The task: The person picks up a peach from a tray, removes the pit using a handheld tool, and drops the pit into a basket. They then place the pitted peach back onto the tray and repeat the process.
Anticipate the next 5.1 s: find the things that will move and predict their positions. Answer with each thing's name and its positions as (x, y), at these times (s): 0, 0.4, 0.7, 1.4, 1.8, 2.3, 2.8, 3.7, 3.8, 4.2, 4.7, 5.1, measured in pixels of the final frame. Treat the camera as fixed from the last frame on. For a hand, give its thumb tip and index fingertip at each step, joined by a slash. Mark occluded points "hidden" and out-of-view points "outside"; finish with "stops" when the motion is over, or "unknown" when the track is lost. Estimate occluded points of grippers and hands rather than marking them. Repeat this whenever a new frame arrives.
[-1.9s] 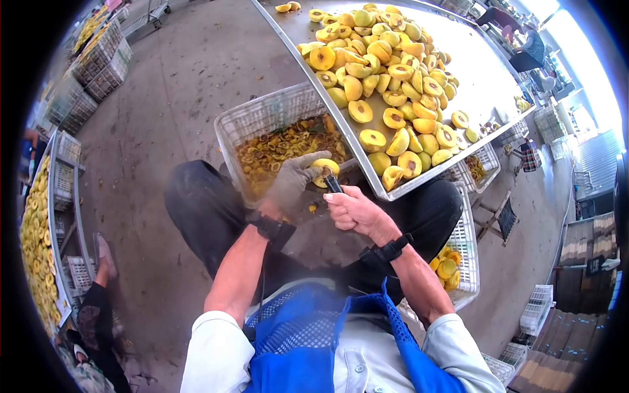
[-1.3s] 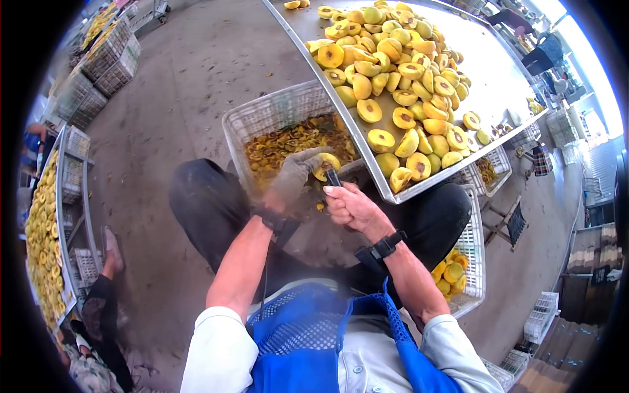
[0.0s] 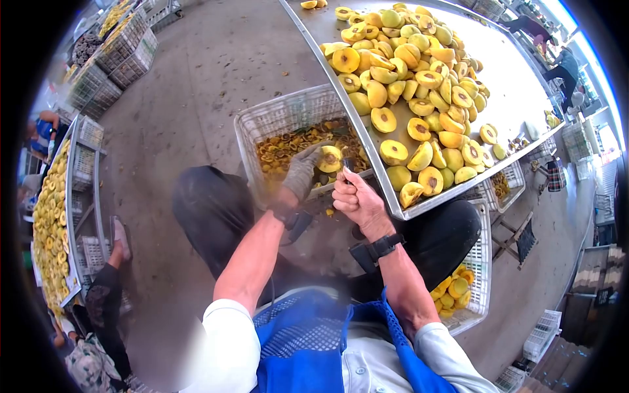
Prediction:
black-handled pitting tool: (348, 166) (337, 170) (337, 173) (334, 182) (332, 185) (339, 183) (350, 179) (338, 180) (338, 181) (340, 183) (338, 183) (344, 185)
small yellow peach half: (329, 158) (332, 159) (333, 163) (331, 171) (330, 171) (335, 170) (329, 165) (334, 169) stops
left hand: (321, 147)/(329, 143) (325, 151)/(331, 142) (329, 157)/(332, 146) (328, 168)/(330, 156) (327, 168)/(328, 156) (332, 165)/(332, 154) (322, 163)/(324, 150) (328, 164)/(330, 153) (329, 165)/(332, 153) (329, 167)/(335, 155) (325, 164)/(329, 153) (327, 165)/(330, 152)
right hand: (346, 165)/(350, 180) (334, 172)/(334, 187) (336, 175)/(337, 191) (329, 185)/(335, 198) (328, 188)/(338, 192) (334, 186)/(339, 197) (341, 182)/(351, 187) (333, 182)/(335, 195) (336, 182)/(336, 195) (343, 180)/(340, 193) (332, 185)/(336, 197) (335, 189)/(342, 198)

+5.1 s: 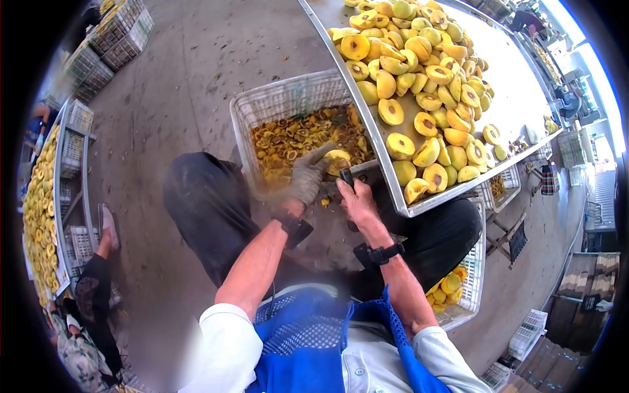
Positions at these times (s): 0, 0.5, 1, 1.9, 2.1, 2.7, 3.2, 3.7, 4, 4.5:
black-handled pitting tool: (346, 177) (341, 177) (339, 182) (343, 187) (342, 187) (339, 186) (339, 185) (340, 174) (337, 166) (338, 172)
small yellow peach half: (337, 161) (338, 165) (340, 168) (338, 176) (337, 176) (335, 176) (335, 176) (320, 165) (315, 155) (316, 154)
left hand: (330, 155)/(334, 142) (332, 161)/(335, 149) (331, 162)/(333, 150) (332, 166)/(339, 160) (332, 165)/(341, 159) (328, 164)/(335, 160) (331, 163)/(333, 154) (322, 147)/(323, 148) (310, 134)/(316, 137) (313, 136)/(320, 136)
right hand: (337, 181)/(344, 190) (337, 176)/(338, 190) (332, 185)/(337, 195) (336, 194)/(348, 196) (338, 195)/(349, 195) (336, 193)/(351, 193) (337, 191)/(349, 191) (339, 182)/(349, 181) (335, 171)/(345, 174) (339, 177)/(347, 180)

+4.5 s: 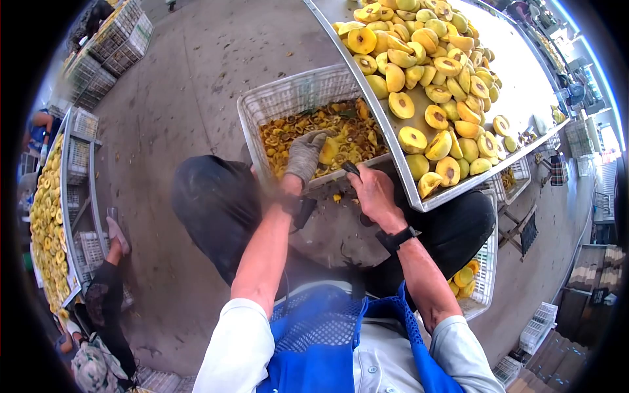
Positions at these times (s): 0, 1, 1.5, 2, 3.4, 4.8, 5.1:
black-handled pitting tool: (351, 168) (347, 171) (348, 162) (361, 172) hidden (398, 149) (401, 152)
small yellow peach half: (327, 150) (330, 153) (330, 143) (335, 135) hidden hidden hidden
large yellow peach half: (439, 145) (439, 145) (439, 145) (439, 145) (441, 143) (371, 134) (367, 151)
left hand: (324, 132)/(331, 131) (328, 135)/(336, 133) (322, 128)/(331, 125) (323, 117)/(330, 112) (443, 151)/(439, 142) (352, 152)/(362, 123) (369, 166)/(355, 118)
right hand: (351, 173)/(360, 176) (347, 177)/(357, 179) (349, 170)/(357, 168) (362, 178)/(366, 178) (339, 190)/(348, 173) (409, 135)/(391, 145) (384, 161)/(386, 153)

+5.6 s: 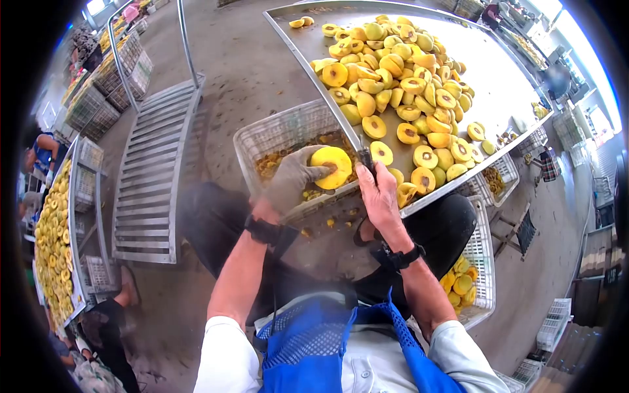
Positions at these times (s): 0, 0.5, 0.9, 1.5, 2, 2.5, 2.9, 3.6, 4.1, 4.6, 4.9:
black-handled pitting tool: (366, 160) (348, 173) (343, 178) (339, 186) (335, 189) (333, 190) (334, 185) (334, 192) (335, 197) (337, 197) (358, 179)
large yellow peach half: (330, 167) (329, 162) (333, 162) (333, 175) (330, 180) (331, 182) (326, 176) (385, 157) hidden hidden hidden
yellow peach half: (374, 127) (374, 127) (374, 127) (374, 127) (374, 127) (374, 127) (374, 127) (374, 127) (374, 127) (388, 136) (371, 122)
left hand: (336, 168)/(336, 148) (332, 161)/(322, 141) (336, 163)/(324, 146) (333, 172)/(324, 156) (329, 173)/(326, 158) (328, 181)/(324, 165) (319, 170)/(324, 163) (390, 146)/(388, 135) (370, 114)/(379, 92) (379, 131)/(392, 124) (371, 128)/(381, 105)
right hand: (358, 166)/(361, 168) (343, 181)/(355, 185) (339, 185)/(350, 189) (335, 191)/(342, 203) (331, 194)/(339, 204) (331, 198)/(336, 211) (336, 184)/(334, 197) (328, 196)/(326, 205) (331, 198)/(332, 208) (331, 198)/(331, 206) (349, 180)/(345, 190)

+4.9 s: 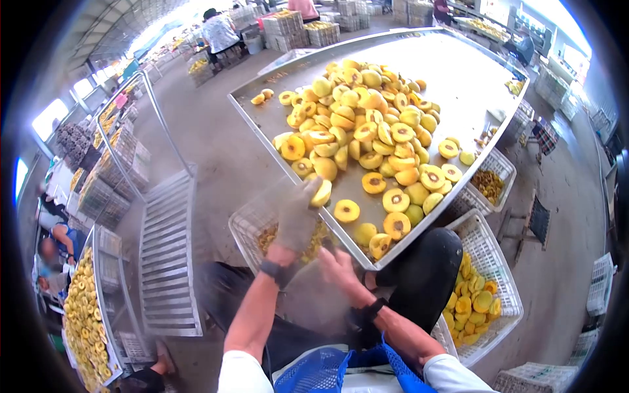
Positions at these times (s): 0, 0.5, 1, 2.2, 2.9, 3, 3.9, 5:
black-handled pitting tool: (327, 245) (338, 231) (321, 246) (316, 252) (305, 244) (307, 243) hidden (321, 264)
yellow peach half: (320, 193) (317, 236) (303, 237) (311, 236) (287, 232) (283, 232) hidden hidden
orange-yellow peach half: (325, 169) (325, 169) (325, 169) (325, 169) (325, 169) (325, 169) hidden (355, 177)
left hand: (322, 199)/(323, 175) (310, 243)/(303, 215) (301, 235)/(299, 222) (307, 237)/(303, 224) (279, 229)/(280, 221) (273, 229)/(272, 221) (352, 185)/(347, 160) (352, 180)/(353, 163)
right hand: (318, 249)/(319, 257) (328, 240)/(330, 240) (316, 252)/(324, 248) (312, 262)/(322, 262) (306, 244)/(307, 254) (306, 243)/(308, 253) (310, 270)/(315, 277) (314, 269)/(316, 275)

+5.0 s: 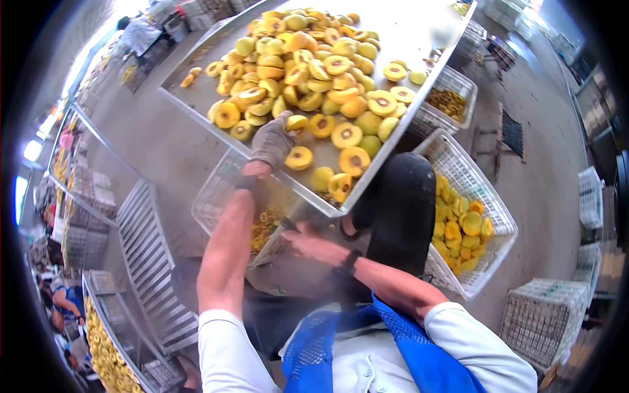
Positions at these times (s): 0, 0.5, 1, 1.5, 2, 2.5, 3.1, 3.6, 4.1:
black-handled pitting tool: (288, 225) (284, 196) (282, 193) (287, 190) (286, 203) (280, 210) (281, 216) (270, 221) (246, 208)
orange-yellow peach half: (296, 123) (247, 176) (253, 194) (257, 189) (264, 194) (256, 198) (256, 203) (254, 207) (234, 200)
left hand: (293, 128)/(289, 110) (250, 174)/(253, 162) (259, 188)/(253, 173) (263, 187)/(246, 174) (268, 191)/(250, 177) (264, 199)/(249, 179) (264, 204)/(254, 183) (259, 208)/(255, 189) (230, 199)/(234, 192)
right hand: (282, 232)/(287, 237) (278, 210)/(288, 207) (279, 204)/(293, 201) (285, 202)/(298, 200) (289, 214)/(299, 208) (281, 222)/(297, 215) (280, 226)/(291, 222) (271, 233)/(287, 234) (248, 218)/(261, 223)

